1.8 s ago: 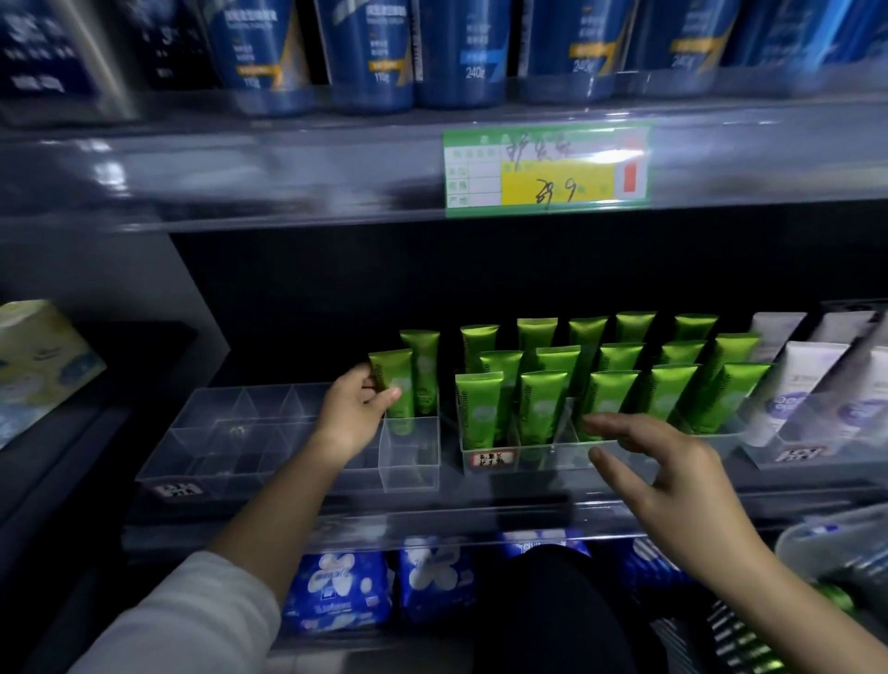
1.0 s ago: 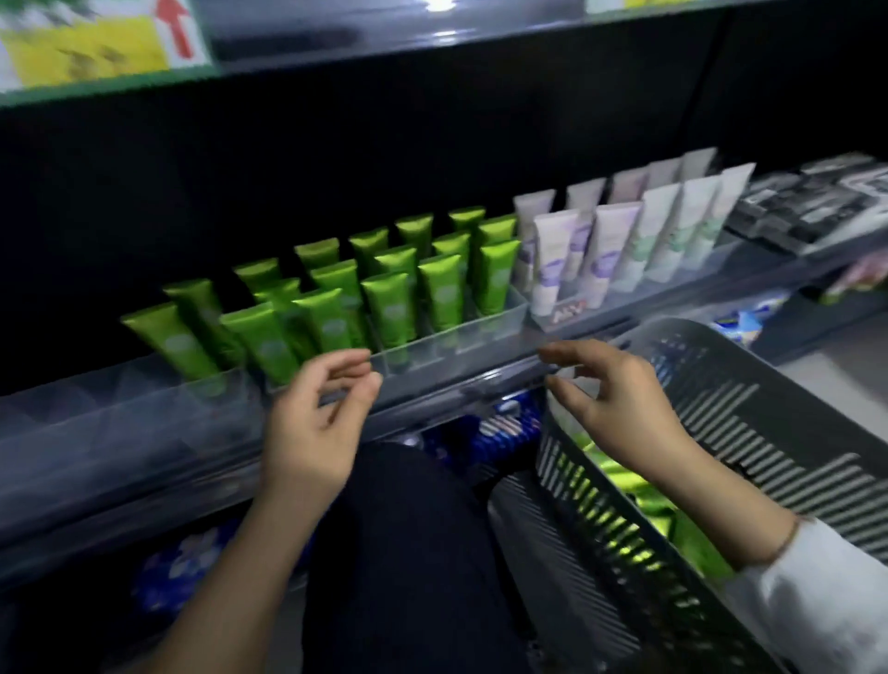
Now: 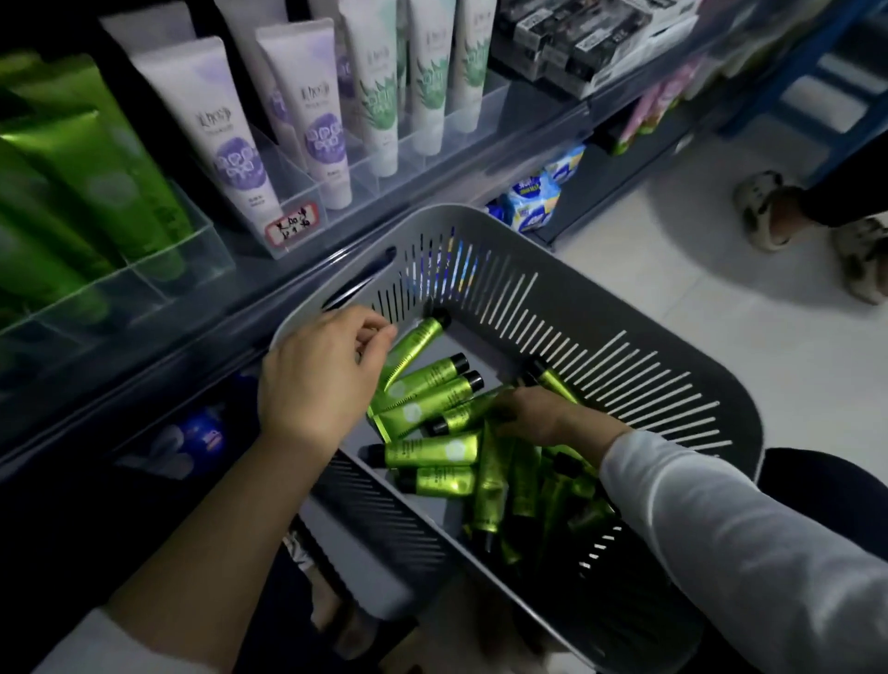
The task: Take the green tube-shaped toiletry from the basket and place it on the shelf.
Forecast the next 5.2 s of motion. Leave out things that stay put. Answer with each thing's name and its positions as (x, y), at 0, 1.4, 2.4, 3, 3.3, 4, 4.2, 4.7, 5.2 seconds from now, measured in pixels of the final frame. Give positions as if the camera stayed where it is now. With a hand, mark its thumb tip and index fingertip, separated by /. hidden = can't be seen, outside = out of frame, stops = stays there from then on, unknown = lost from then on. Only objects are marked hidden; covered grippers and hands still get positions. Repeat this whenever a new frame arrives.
green tube with black cap: hidden (388, 294) (362, 316) hidden hidden hidden hidden hidden hidden
green tube with black cap: (465, 414) (477, 409) (484, 396) outside hidden hidden hidden hidden outside
left hand: (391, 321)/(385, 323) (391, 329)/(381, 318) (372, 328)/(378, 327) unknown
right hand: (495, 426)/(490, 412) (504, 441)/(515, 427) (517, 330)/(520, 338) unknown

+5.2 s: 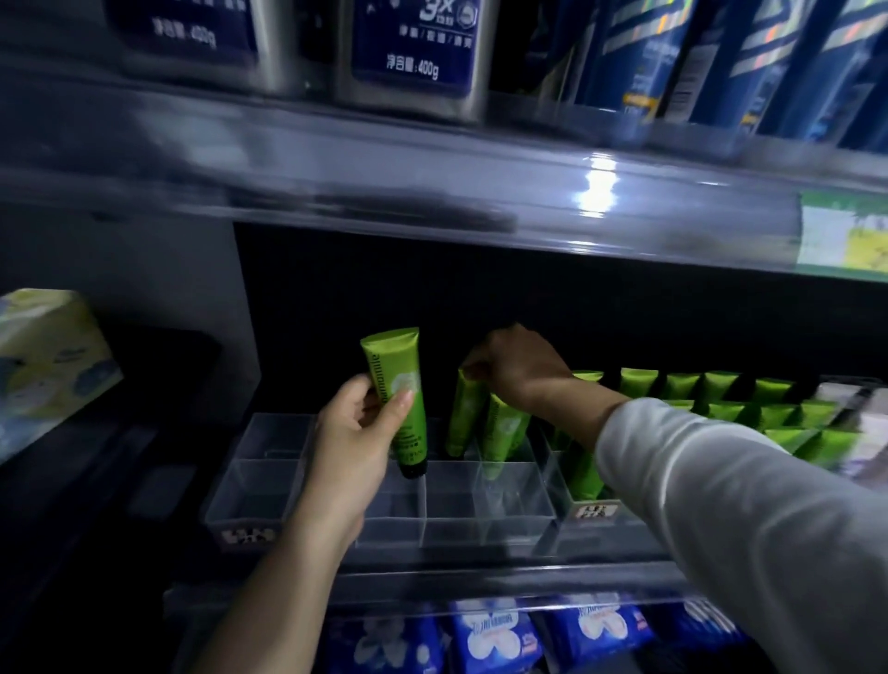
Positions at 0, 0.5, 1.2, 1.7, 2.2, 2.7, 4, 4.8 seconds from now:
green tube with black cap: (400, 400) (429, 392) (452, 429) (445, 424) (446, 426) (444, 426) hidden hidden
left hand: (410, 388)/(415, 376) (434, 387)/(437, 373) (450, 428)/(449, 432) (439, 421)/(448, 415) (440, 425)/(444, 419) (438, 426)/(435, 425) outside outside
right hand: (472, 365)/(455, 362) (467, 354)/(455, 339) (601, 490)/(593, 453) (593, 532)/(586, 506) (591, 537)/(584, 511) (590, 538)/(582, 512) outside outside

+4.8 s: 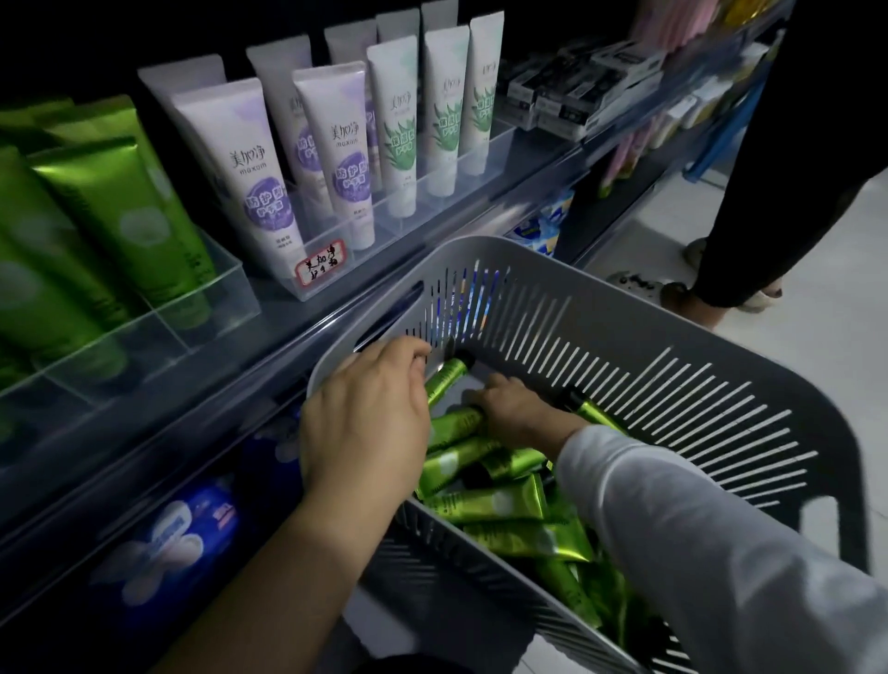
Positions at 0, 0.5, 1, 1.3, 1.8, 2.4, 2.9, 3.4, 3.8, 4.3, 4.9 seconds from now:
green tube with black cap: (452, 425) (473, 361) (417, 349) (417, 349) (286, 296) hidden hidden hidden hidden hidden hidden
green tube with black cap: (455, 461) (455, 461) (461, 449) (464, 448) (507, 332) hidden hidden hidden hidden hidden hidden
left hand: (412, 355)/(422, 339) (452, 356)/(378, 305) (421, 344)/(396, 355) (422, 340)/(394, 354) (271, 281)/(282, 305) unknown
right hand: (475, 418)/(460, 396) (508, 400)/(500, 377) (496, 422)/(480, 394) (495, 437)/(478, 411) (535, 392)/(529, 385) unknown

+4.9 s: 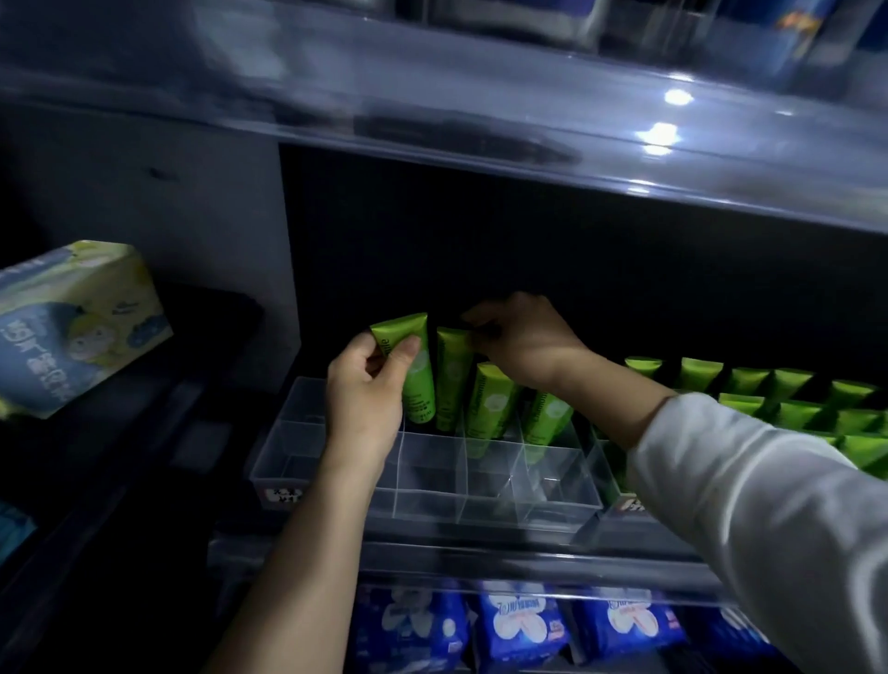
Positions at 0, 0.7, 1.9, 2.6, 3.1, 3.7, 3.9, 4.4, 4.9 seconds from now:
green tube with black cap: (411, 368) (421, 395) stops
left hand: (411, 332)/(414, 334) (422, 373)/(425, 365) (812, 642)/(733, 580) outside outside outside outside outside outside
right hand: (472, 332)/(457, 315) (494, 328)/(478, 301) outside outside outside outside outside outside outside

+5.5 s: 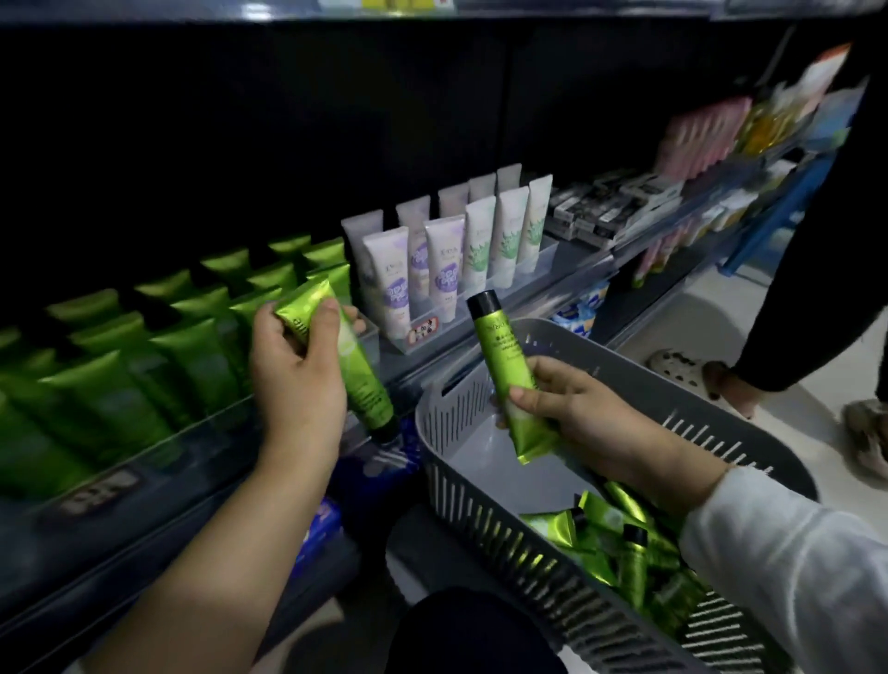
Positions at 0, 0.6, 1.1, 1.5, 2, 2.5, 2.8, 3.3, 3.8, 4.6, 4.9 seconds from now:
green tube with black cap: (341, 359) outside hidden outside outside outside outside outside outside stops
green tube with black cap: (511, 378) (159, 559) outside outside outside outside outside stops
left hand: (326, 295)/(322, 298) (36, 556)/(26, 533) outside outside outside outside outside outside outside (410, 493)/(420, 460) (517, 419)/(519, 396)
right hand: (506, 395)/(499, 382) (199, 589)/(196, 531) outside outside outside outside outside (22, 557)/(9, 524) (82, 573)/(71, 538) (582, 464)/(577, 438) (584, 474)/(579, 452)

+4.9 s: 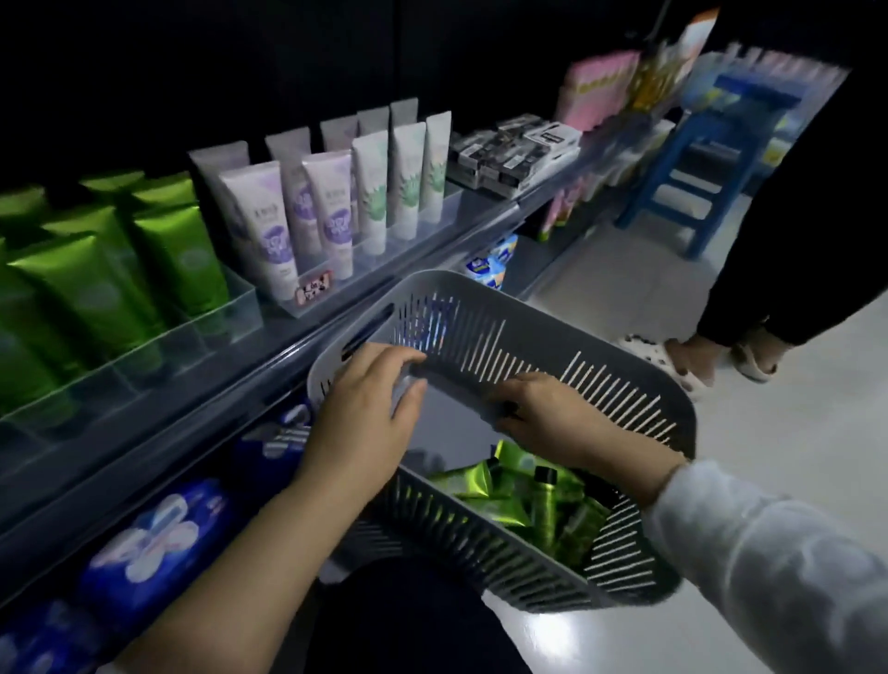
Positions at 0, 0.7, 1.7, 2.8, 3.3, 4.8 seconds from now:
green tube with black cap: (461, 481) (437, 485) (419, 345) (144, 320) hidden hidden
green tube with black cap: (497, 511) (497, 511) (497, 511) (232, 332) hidden hidden
left hand: (419, 377)/(420, 352) (429, 386)/(421, 382) (442, 376)/(391, 377) (267, 346)/(230, 345) outside unknown
right hand: (494, 426)/(489, 404) (462, 483)/(457, 462) (478, 448)/(470, 430) (325, 413)/(365, 380) outside unknown

